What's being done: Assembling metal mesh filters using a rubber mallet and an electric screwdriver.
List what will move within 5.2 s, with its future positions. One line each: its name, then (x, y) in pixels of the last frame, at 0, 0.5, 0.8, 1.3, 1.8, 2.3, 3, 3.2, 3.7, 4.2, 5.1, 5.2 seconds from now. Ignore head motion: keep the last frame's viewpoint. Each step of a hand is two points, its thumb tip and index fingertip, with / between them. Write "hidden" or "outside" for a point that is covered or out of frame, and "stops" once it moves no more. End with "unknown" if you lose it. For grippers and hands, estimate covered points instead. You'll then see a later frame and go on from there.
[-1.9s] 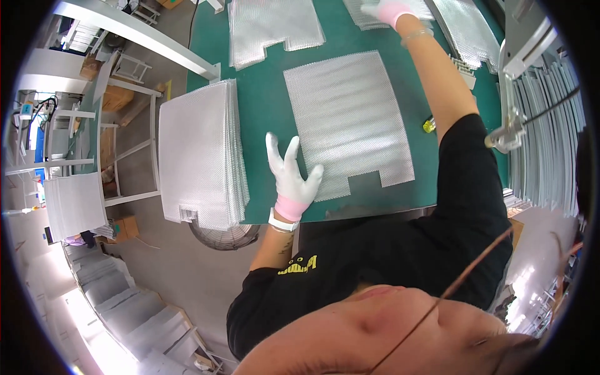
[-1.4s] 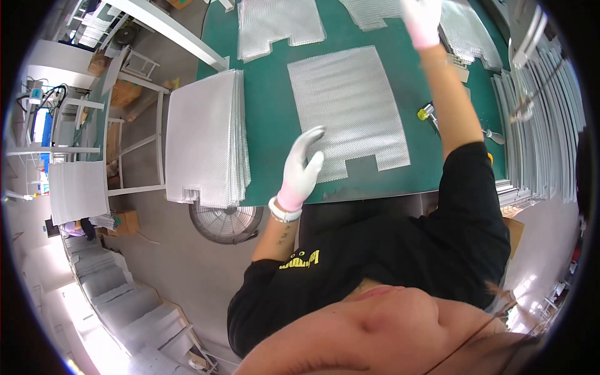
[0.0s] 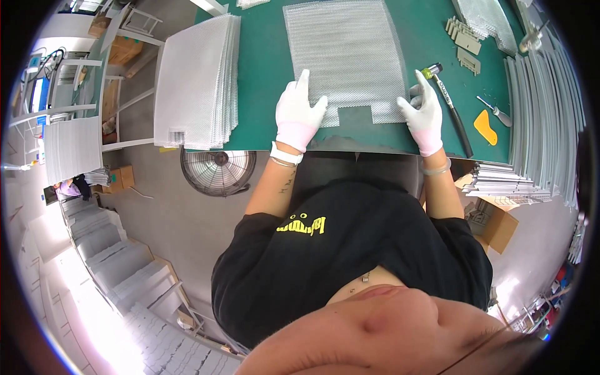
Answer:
notched metal mesh sheet: hidden hidden hidden outside outside outside (380, 35) (361, 44) (324, 67) (327, 59) (369, 42) (365, 38)
left hand: (324, 100)/(304, 72) (324, 101)/(306, 75) (320, 100)/(307, 74) (324, 111)/(306, 76) (303, 124)/(278, 94) (310, 109)/(296, 84) (275, 13)/(260, 3) (262, 4)/outside outside outside outside outside
right hand: (400, 101)/(415, 72) (398, 103)/(407, 77) (393, 66)/(397, 49) outside outside outside (451, 87)/(457, 69) (427, 97)/(428, 81) (394, 97)/(391, 81) (404, 104)/(402, 89) (416, 91)/(415, 74) (417, 94)/(416, 76)

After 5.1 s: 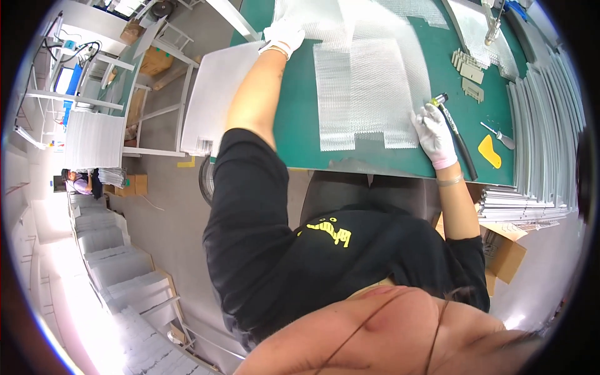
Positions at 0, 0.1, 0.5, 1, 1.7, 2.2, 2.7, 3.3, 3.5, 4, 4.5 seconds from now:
notched metal mesh sheet: (384, 75) (381, 70) (378, 65) (397, 66) (397, 107) (365, 97) (364, 93) (365, 88) (374, 84) stops
notched metal mesh sheet: (480, 36) (480, 36) (480, 36) (480, 36) (480, 36) (480, 36) (480, 36) (480, 36) (512, 62) (491, 44) (422, 76)
left hand: (302, 29)/(293, 24) (298, 28)/(288, 24) outside (208, 19)/(204, 6) (209, 108)/(195, 94) (340, 123)/(311, 93) (339, 124)/(313, 99) (333, 124)/(307, 99) (335, 126)/(330, 103) (324, 125)/(310, 100) (379, 122)/(375, 98)
right hand: (426, 121)/(425, 105) (426, 124)/(425, 108) (428, 124)/(428, 108) (452, 129)/(453, 118) (440, 135)/(440, 122) (417, 125)/(425, 98) (407, 124)/(411, 105) (413, 112)/(416, 100) (464, 48)/(472, 48) (485, 38)/(493, 40) (422, 98)/(442, 64)

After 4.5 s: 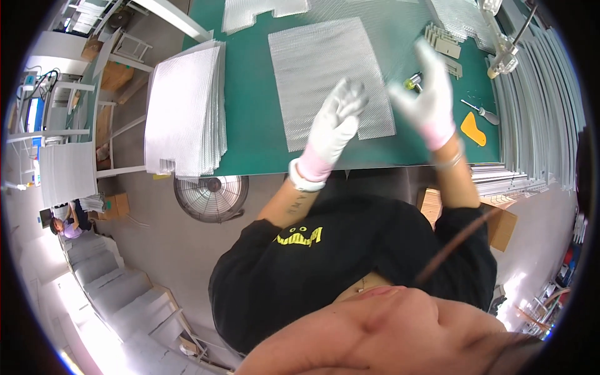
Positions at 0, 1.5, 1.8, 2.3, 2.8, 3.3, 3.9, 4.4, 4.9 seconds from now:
notched metal mesh sheet: (398, 61) (330, 82) (331, 85) (337, 141) (337, 133) stops
gray plastic latch: (452, 67) (452, 67) (444, 62) (464, 65) (347, 196) (349, 186) (342, 191) stops
left hand: (350, 115)/(344, 87) (317, 119)/(289, 91) (313, 118)/(301, 84) (339, 199)/(342, 180) (324, 171)/(337, 174) (327, 172)/(336, 172) (336, 179)/(345, 184) (336, 179)/(344, 183) (334, 179)/(345, 178)
right hand: (397, 82)/(418, 42) (382, 115)/(387, 94) (436, 69)/(441, 54) (468, 71)/(469, 65) (347, 193)/(341, 185) (356, 178)/(346, 176) (370, 170)/(365, 174) stops

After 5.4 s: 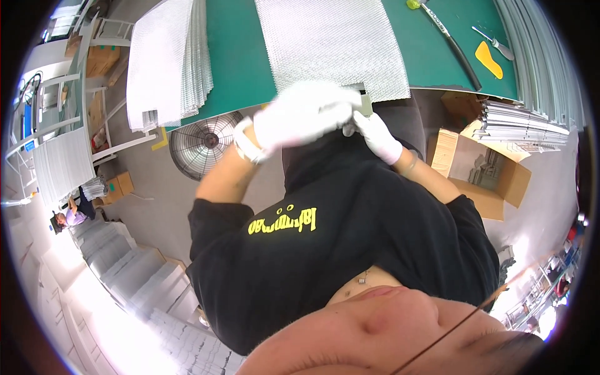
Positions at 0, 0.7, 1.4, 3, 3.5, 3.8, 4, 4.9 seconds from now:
notched metal mesh sheet: (330, 42) (330, 58) (336, 71) (331, 4) (331, 4) (331, 4) (331, 4) outside
gray plastic latch: (363, 103) (377, 113) (387, 126) (332, 46) (332, 46) (332, 46) (332, 46) (325, 25)
aluminum frame strip: hidden hidden hidden (510, 139) (370, 134) (342, 183) (406, 186) (402, 165)
left hand: (348, 116)/(354, 109) (368, 90)/(372, 55) (374, 114)/(375, 78) (379, 103)/(386, 82) (185, 107)/(218, 100) (232, 99)/(274, 93) (265, 84)/(278, 67) (376, 25)/(384, 25)
right hand: (352, 112)/(340, 114) (388, 104)/(373, 101) (390, 110)/(383, 115) (475, 132)/(468, 124) (530, 158)/(527, 146) (570, 156)/(566, 155) (495, 11)/outside (406, 84)/(403, 59)

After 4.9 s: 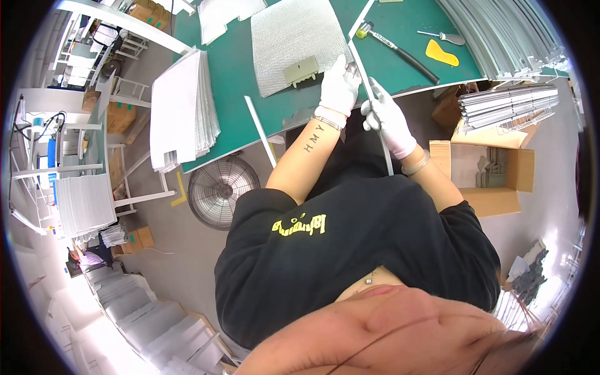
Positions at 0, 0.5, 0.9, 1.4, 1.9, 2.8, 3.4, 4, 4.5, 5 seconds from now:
notched metal mesh sheet: (296, 42) (294, 40) (293, 48) (294, 47) (291, 28) outside outside (280, 41) (262, 42) (320, 133)
gray plastic latch: (302, 70) (300, 68) (306, 78) (310, 74) (322, 73) (251, 18) (295, 59) (296, 82) (267, 68) (293, 81)
aluminum frame strip: (390, 172) (394, 173) (395, 180) (392, 182) (399, 177) (290, 94) (307, 89) (300, 87) (272, 72) (298, 80)
left hand: (342, 61)/(349, 59) (357, 62)/(356, 59) (356, 72)/(356, 64) (264, 87)/(267, 76) (257, 95)/(236, 77) (190, 55)/(189, 58) (257, 77)/(251, 64) (245, 75)/(238, 66) (183, 81)/(182, 68) (281, 125)/(289, 106)
right hand: (373, 99)/(369, 82) (374, 104)/(372, 86) (358, 67)/(354, 57) (353, 59)/(353, 59) (380, 56)/(377, 55) outside (343, 40)/(337, 23) (352, 31)/(349, 23) outside (436, 148)/(433, 128)

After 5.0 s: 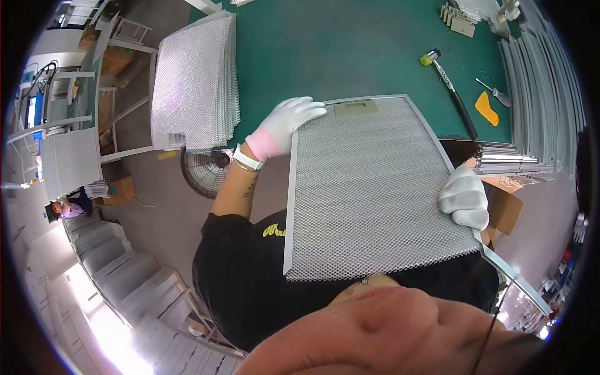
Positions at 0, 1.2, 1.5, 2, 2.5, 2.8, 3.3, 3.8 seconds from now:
notched metal mesh sheet: (373, 187) (372, 61) (348, 44) (377, 79) (371, 67) (367, 67) (359, 94) (347, 70)
gray plastic latch: (355, 108) (361, 99) (354, 96) (356, 102) (361, 112) (360, 116) (352, 134) (345, 122)
aluminum frame strip: (354, 98) (361, 103) (353, 101) (386, 99) (360, 118) (360, 123) (352, 139) (346, 128)
left hand: (313, 130)/(328, 112) (274, 64)/(253, 45) (248, 10)/(224, 8) (262, 87)/(241, 65) (274, 59)/(273, 42) (274, 61)/(269, 45) (281, 62)/(239, 30) (274, 26)/(235, 23)
right hand: (459, 230)/(465, 214) (394, 92)/(419, 64) (394, 84)/(410, 60) (495, 56)/(486, 38) unknown

